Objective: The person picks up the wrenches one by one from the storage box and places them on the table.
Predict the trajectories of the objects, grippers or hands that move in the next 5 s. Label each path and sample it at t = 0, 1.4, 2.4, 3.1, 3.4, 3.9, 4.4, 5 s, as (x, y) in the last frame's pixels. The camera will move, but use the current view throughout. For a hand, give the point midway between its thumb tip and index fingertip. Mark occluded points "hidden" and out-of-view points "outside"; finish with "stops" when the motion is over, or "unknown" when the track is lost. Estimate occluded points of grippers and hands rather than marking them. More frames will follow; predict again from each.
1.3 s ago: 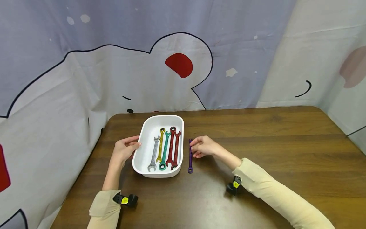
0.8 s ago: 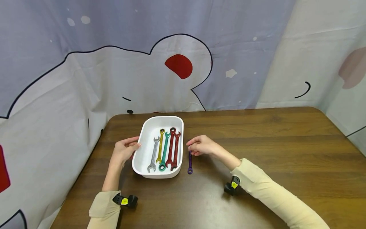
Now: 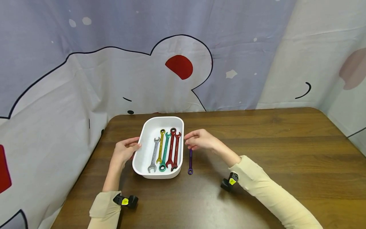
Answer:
right hand: (183, 141) (174, 139) (165, 142) (160, 143) (159, 144) (157, 144) stops

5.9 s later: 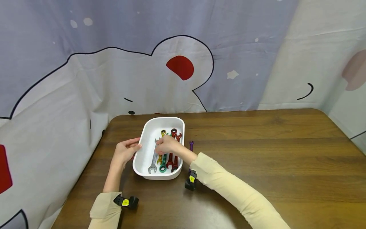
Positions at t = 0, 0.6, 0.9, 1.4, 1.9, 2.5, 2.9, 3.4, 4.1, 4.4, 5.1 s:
right hand: (154, 148) (154, 151) (156, 152) (155, 153) (151, 157) (151, 154) stops

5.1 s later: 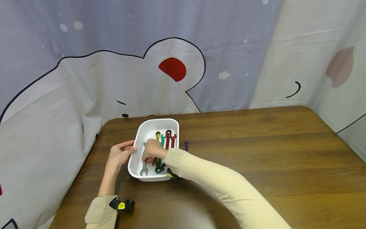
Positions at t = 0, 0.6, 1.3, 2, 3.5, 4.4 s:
silver open-end wrench: (145, 158) (146, 157) (146, 157) (147, 155) (158, 148) (167, 148)
right hand: (144, 155) (146, 154) (146, 153) (147, 154) (157, 145) (165, 143)

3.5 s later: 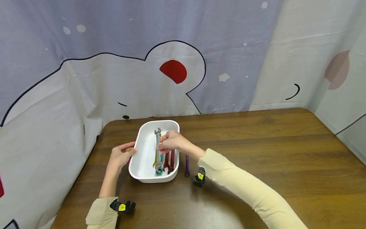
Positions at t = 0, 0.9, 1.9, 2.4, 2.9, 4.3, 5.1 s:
silver open-end wrench: (158, 149) (168, 149) (180, 149) (185, 150) (189, 153) (194, 159) (194, 159)
right hand: (157, 146) (166, 144) (178, 146) (182, 147) (187, 150) (191, 154) (192, 154)

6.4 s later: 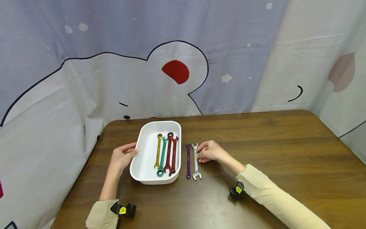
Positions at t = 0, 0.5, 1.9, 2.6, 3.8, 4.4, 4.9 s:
right hand: (195, 153) (195, 154) (186, 143) (179, 139) (166, 142) (161, 142) (158, 144)

